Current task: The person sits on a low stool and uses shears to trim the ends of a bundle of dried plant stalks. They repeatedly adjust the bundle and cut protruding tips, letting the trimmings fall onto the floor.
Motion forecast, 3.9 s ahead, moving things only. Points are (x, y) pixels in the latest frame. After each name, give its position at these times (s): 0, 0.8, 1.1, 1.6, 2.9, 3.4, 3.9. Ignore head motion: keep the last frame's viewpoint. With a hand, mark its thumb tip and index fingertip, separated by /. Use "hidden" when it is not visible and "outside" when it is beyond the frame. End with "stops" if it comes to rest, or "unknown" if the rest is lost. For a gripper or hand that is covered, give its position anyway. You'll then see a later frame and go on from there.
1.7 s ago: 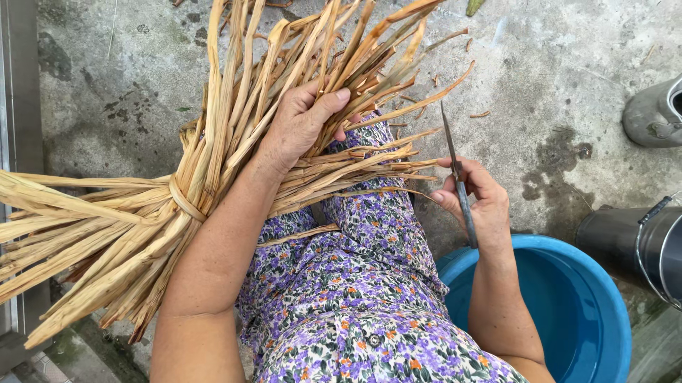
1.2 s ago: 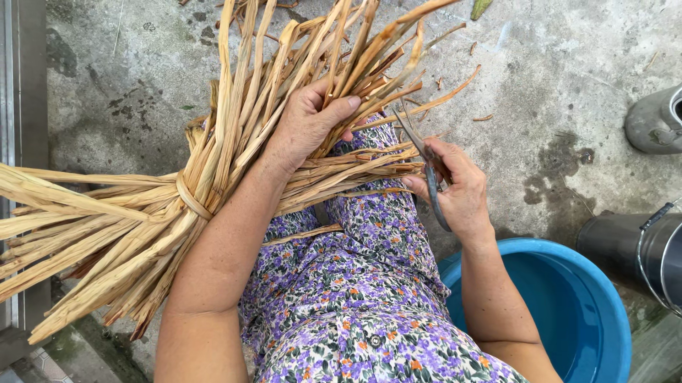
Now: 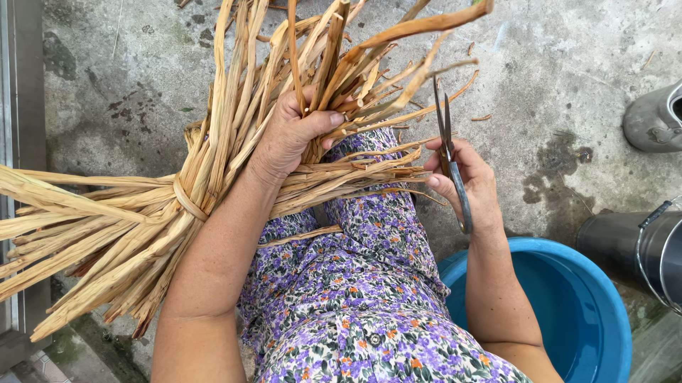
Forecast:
metal shears: (450, 157) (469, 155) (460, 168) (545, 171) (430, 189) (460, 156) (422, 119)
left hand: (338, 118)/(346, 101) (345, 130)/(356, 115) (351, 126)/(360, 114) (386, 161)/(390, 156) (338, 86)/(348, 72) (340, 88)/(345, 63) (336, 78)/(349, 74)
right hand: (424, 179)/(433, 146) (443, 173)/(450, 153) (431, 193)/(443, 158) (519, 175)/(530, 155) (417, 211)/(428, 173) (430, 182)/(449, 131) (402, 150)/(419, 106)

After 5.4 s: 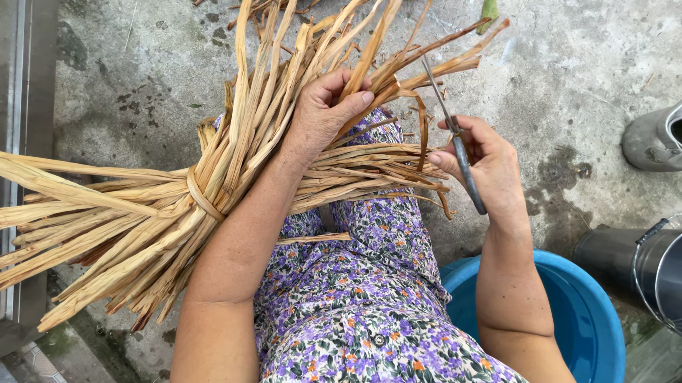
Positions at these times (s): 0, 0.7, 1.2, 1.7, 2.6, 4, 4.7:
tied bundle of dried plant stalks: (230, 172) (232, 172) (234, 173) (222, 176) (231, 176) (231, 182) (228, 189)
metal shears: (454, 133) (454, 134) (465, 121) (489, 174) (490, 137) (492, 150) (439, 177)
left hand: (368, 98)/(370, 88) (377, 106)/(373, 89) (389, 126)/(380, 76) (399, 83)/(395, 62) (390, 87)/(393, 81) (410, 127)/(406, 111) (406, 186)/(413, 146)
right hand: (429, 158)/(443, 123) (431, 158)/(444, 129) (436, 145)/(449, 125) (457, 190)/(473, 161) (458, 151)/(472, 140) (456, 169)/(482, 134) (418, 198)/(442, 157)

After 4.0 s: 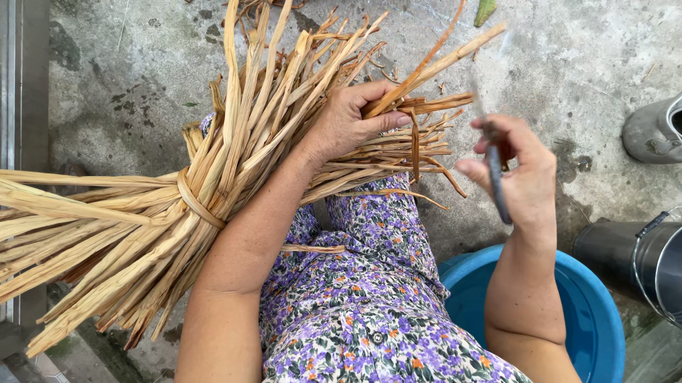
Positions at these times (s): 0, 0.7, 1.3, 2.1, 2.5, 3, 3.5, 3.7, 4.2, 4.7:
tied bundle of dried plant stalks: (226, 179) (223, 186) (205, 171) (150, 206) (101, 221) (121, 198) (123, 186) (122, 189) (124, 192) (130, 186)
metal shears: (490, 144) (436, 172) (410, 180) (403, 82) (300, 58) (309, 64) (311, 54) (310, 60) (328, 77) (349, 80)
left hand: (406, 121)/(403, 104) (404, 181)/(411, 140) (363, 125)/(316, 105) (240, 46)/(243, 23) (190, 31)/(187, 5) (195, 23)/(214, 18) (199, 31)/(212, 22) (199, 36)/(216, 32) (246, 59)/(240, 41) (243, 52)/(259, 60)
right hand: (454, 163)/(480, 127) (416, 193)/(440, 151) (397, 198)/(414, 166) (370, 129)/(386, 48) (285, 98)/(291, 38) (301, 102)/(304, 53) (301, 92)/(306, 43) (301, 101)/(303, 50) (315, 108)/(324, 63) (328, 113)/(337, 73)

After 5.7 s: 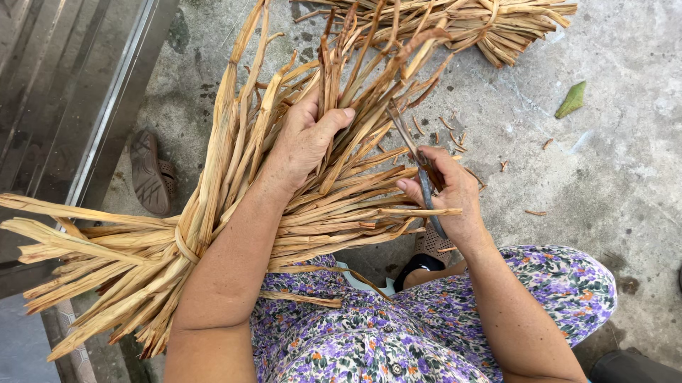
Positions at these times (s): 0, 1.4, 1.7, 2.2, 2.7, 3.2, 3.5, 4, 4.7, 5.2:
metal shears: (420, 163) (430, 161) (428, 162) (444, 159) (435, 161) (444, 158) (444, 160) (456, 156) (438, 163) (434, 165)
left hand: (349, 113)/(355, 94) (370, 131)/(365, 111) (360, 118)/(359, 107) (363, 117)/(360, 100) (369, 120)/(368, 122) (367, 120)/(367, 116) (371, 123)/(369, 121) (374, 132)/(373, 115) (375, 133)/(379, 111) (375, 135)/(374, 128)
right hand: (399, 185)/(420, 150) (411, 186)/(431, 150) (410, 189)/(431, 153) (420, 183)/(438, 152) (412, 185)/(426, 159) (419, 180)/(436, 150) (419, 181)/(432, 152) (426, 177)/(444, 143) (415, 189)/(434, 156) (411, 191)/(433, 156)

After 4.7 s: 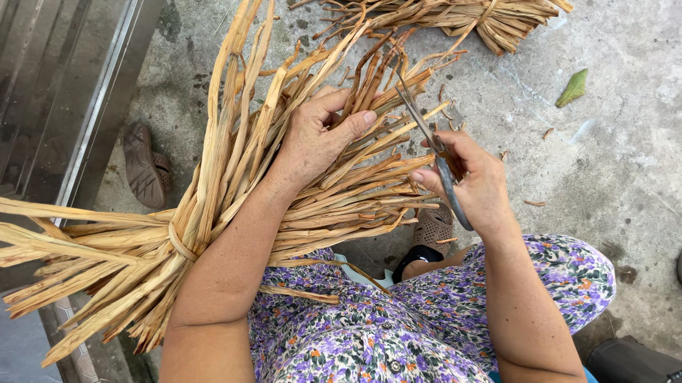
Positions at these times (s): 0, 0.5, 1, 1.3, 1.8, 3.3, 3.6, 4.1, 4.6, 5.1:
metal shears: (437, 150) (432, 153) (433, 153) (428, 153) (491, 135) (433, 155) (434, 153) (436, 152) (448, 150) (426, 155)
left hand: (372, 119)/(376, 96) (372, 121)/(371, 114) (373, 121)/(376, 105) (387, 143)/(380, 103) (352, 111)/(351, 97) (344, 111)/(338, 89) (353, 117)/(346, 96) (344, 110)/(336, 95) (347, 112)/(341, 106) (343, 116)/(340, 98)
right hand: (413, 176)/(432, 143) (409, 179)/(431, 143) (409, 179)/(428, 142) (406, 175)/(427, 139) (455, 147)/(472, 129) (406, 176)/(420, 151) (407, 175)/(418, 155) (409, 170)/(421, 153) (422, 165)/(430, 154) (415, 173)/(407, 161)

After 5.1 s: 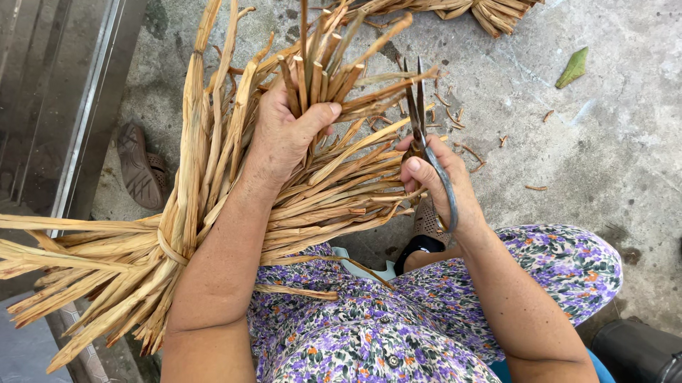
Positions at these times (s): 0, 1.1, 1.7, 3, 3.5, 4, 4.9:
tied bundle of dried plant stalks: (211, 213) (211, 213) (213, 212) (196, 221) (216, 218) (204, 204) (216, 196)
metal shears: (420, 144) (420, 146) (458, 125) (363, 179) (354, 180) (397, 165) (462, 127)
left hand: (332, 107)/(329, 88) (328, 105)/(326, 90) (329, 117)/(332, 106) (311, 104)/(293, 65) (290, 135)/(274, 111) (337, 48)/(348, 43) (347, 89)/(344, 72)
right hand: (409, 162)/(401, 150) (405, 162)/(403, 161) (428, 140)/(437, 120) (362, 203)/(363, 167) (349, 197)/(357, 177) (385, 172)/(396, 146) (433, 141)/(443, 124)

